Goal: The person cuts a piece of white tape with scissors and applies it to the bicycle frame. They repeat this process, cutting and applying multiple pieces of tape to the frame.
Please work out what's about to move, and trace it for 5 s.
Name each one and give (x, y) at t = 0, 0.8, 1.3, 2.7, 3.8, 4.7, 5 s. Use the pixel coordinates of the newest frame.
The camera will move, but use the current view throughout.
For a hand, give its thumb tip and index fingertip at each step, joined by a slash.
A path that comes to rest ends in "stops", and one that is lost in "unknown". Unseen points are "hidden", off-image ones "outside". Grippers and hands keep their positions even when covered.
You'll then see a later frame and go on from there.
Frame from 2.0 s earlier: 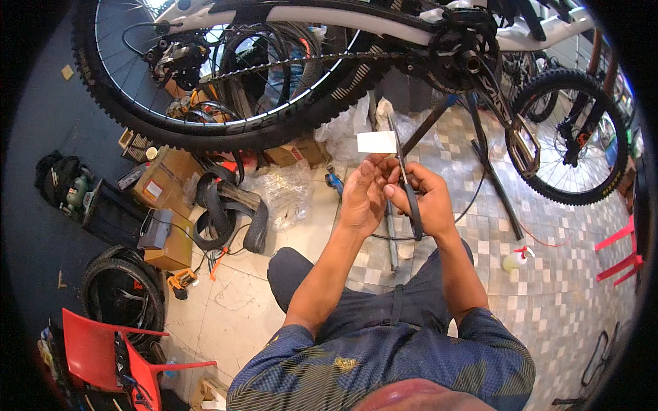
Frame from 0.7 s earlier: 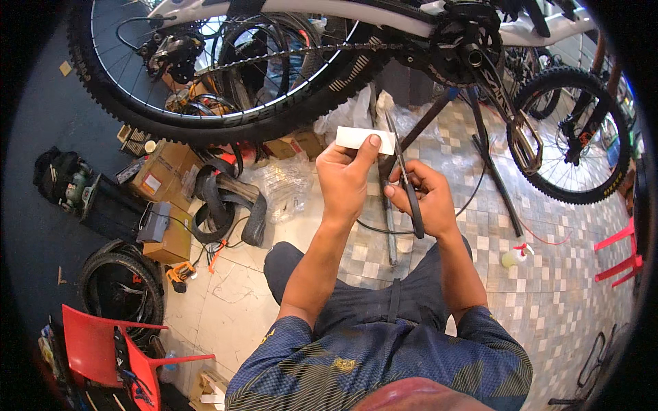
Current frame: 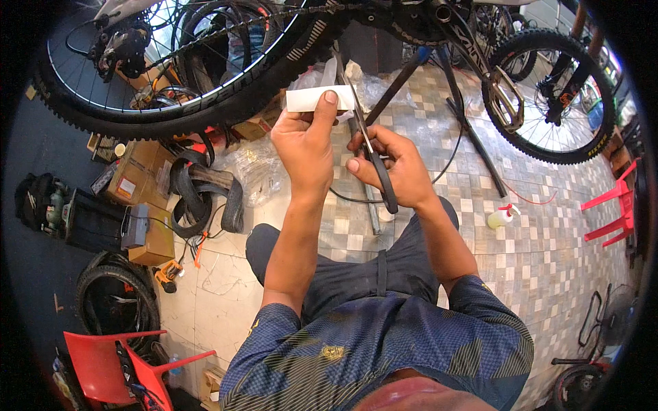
black-handled scissors: (370, 152) (373, 151) (377, 150) (376, 141) (407, 165) (425, 231) (425, 231)
strip of white tape: (320, 99) (326, 98) (329, 99) (325, 100) (315, 111) (288, 155) (293, 115)
left hand: (327, 94)/(329, 94) (334, 93)/(337, 95) (337, 94)/(338, 94) (335, 95)/(338, 93) (321, 115)/(325, 111) (279, 154)/(297, 140) (281, 112)/(290, 93)
right hand: (347, 166)/(354, 150) (348, 160)/(358, 147) (351, 159)/(361, 147) (355, 157)/(366, 143) (401, 181)/(407, 155) (374, 194)/(372, 183) (312, 106)/(308, 92)

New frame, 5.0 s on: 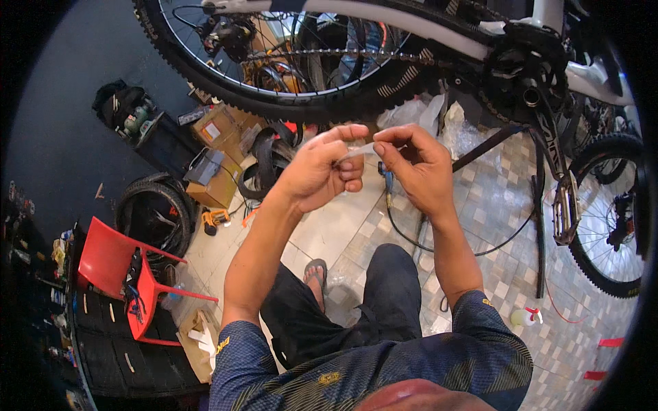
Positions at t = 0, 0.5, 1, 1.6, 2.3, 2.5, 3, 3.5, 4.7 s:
strip of white tape: (360, 150) (327, 11) (329, 9) (331, 9) (336, 9) (338, 8) (337, 9) (338, 8) (365, 110)
left hand: (350, 144)/(367, 128) (288, 12)/outside (302, 2)/outside (312, 13)/outside (320, 18)/outside (319, 17)/outside (315, 14)/outside (316, 19)/outside (349, 133)/(351, 116)
right hand: (378, 150)/(380, 134) (362, 8)/outside (356, 3)/(369, 1) outside (359, 13)/(364, 3) (363, 22)/(362, 2) (363, 24)/(359, 2) (351, 49)/(356, 7) (377, 111)/(380, 108)

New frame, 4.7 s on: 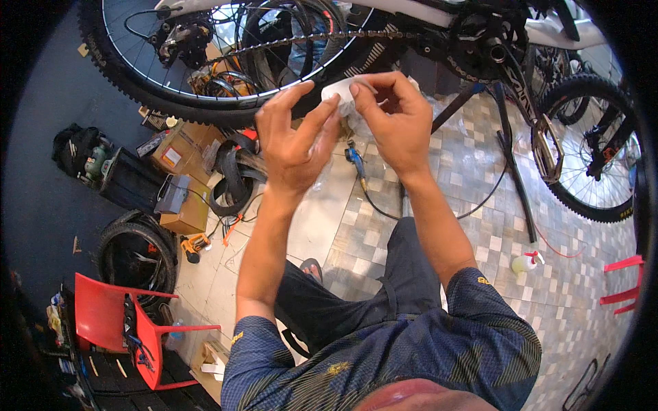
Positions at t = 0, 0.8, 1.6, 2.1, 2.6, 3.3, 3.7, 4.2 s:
strip of white tape: (342, 89) (347, 123) (349, 124) (353, 118) (349, 120) stops
left hand: (329, 116)/(329, 98) (349, 137)/(336, 118) (348, 136)/(340, 120) (334, 127)/(328, 116) (333, 127)/(332, 114) (329, 124)/(336, 115) (332, 126)/(329, 114) (337, 125)/(325, 118)
right hand: (355, 89)/(357, 86) (352, 135)/(358, 126) (354, 135)/(360, 127) (363, 120)/(368, 102) (356, 126)/(357, 113) (361, 126)/(365, 117) (361, 128)/(367, 118) (357, 135)/(365, 123)

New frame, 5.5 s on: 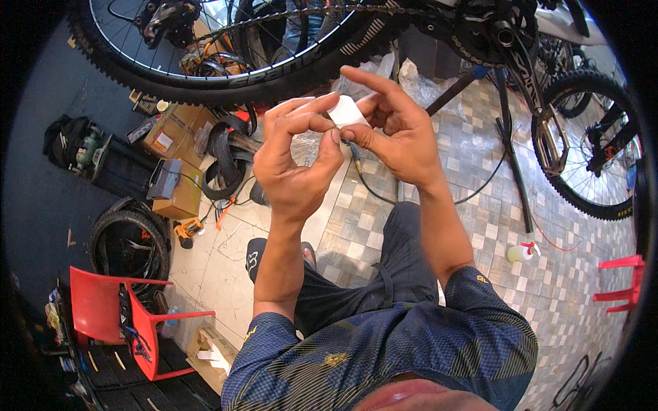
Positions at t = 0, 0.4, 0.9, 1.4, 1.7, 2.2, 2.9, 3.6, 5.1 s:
strip of white tape: (347, 111) (345, 111) (344, 78) (319, 44) (310, 20) outside outside stops
left hand: (334, 133)/(329, 122) (326, 125)/(315, 114) (305, 88)/(302, 78) (307, 59)/(312, 51) (292, 35)/(298, 27) (288, 1)/outside outside outside outside
right hand: (345, 128)/(345, 85) (346, 118)/(351, 96) (350, 81)/(357, 70) (326, 49)/(330, 37) (319, 28)/(321, 22) outside outside outside outside

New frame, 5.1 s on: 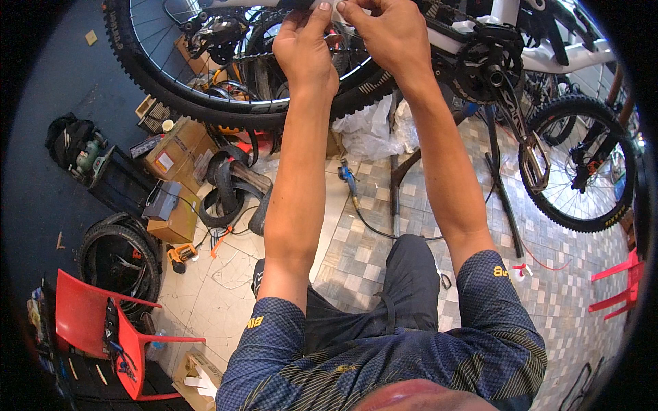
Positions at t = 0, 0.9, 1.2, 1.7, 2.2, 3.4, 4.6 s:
strip of white tape: (333, 8) (333, 8) (332, 9) (337, 10) (335, 10) (338, 11) (349, 15)
right hand: (348, 0)/(355, 11) outside/(355, 8) outside/(353, 10) outside/(354, 8) (344, 0)/(352, 9) (357, 5)/(363, 21) (364, 13)/(382, 29)

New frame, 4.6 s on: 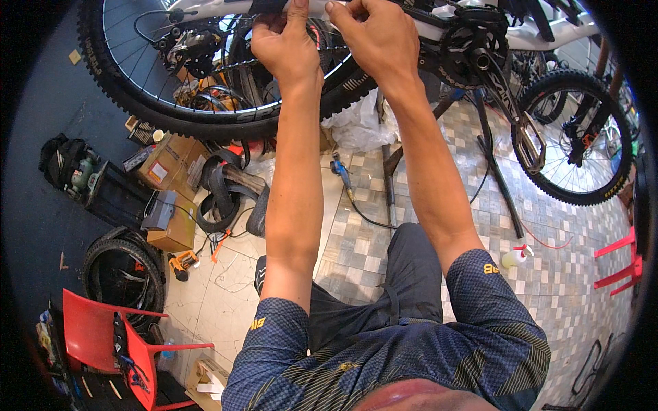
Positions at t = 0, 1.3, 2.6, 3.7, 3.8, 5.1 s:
strip of white tape: (319, 8) (327, 12) (423, 24) (368, 13) (368, 13) hidden
left hand: outside outside/(288, 5) outside/(285, 2) (330, 2)/(300, 2) (337, 3)/(307, 2) (208, 24)/(170, 30)
right hand: (333, 4)/(353, 18) (340, 6)/(354, 16) (436, 29)/(443, 37) (386, 15)/(400, 20) (386, 14)/(399, 20) outside

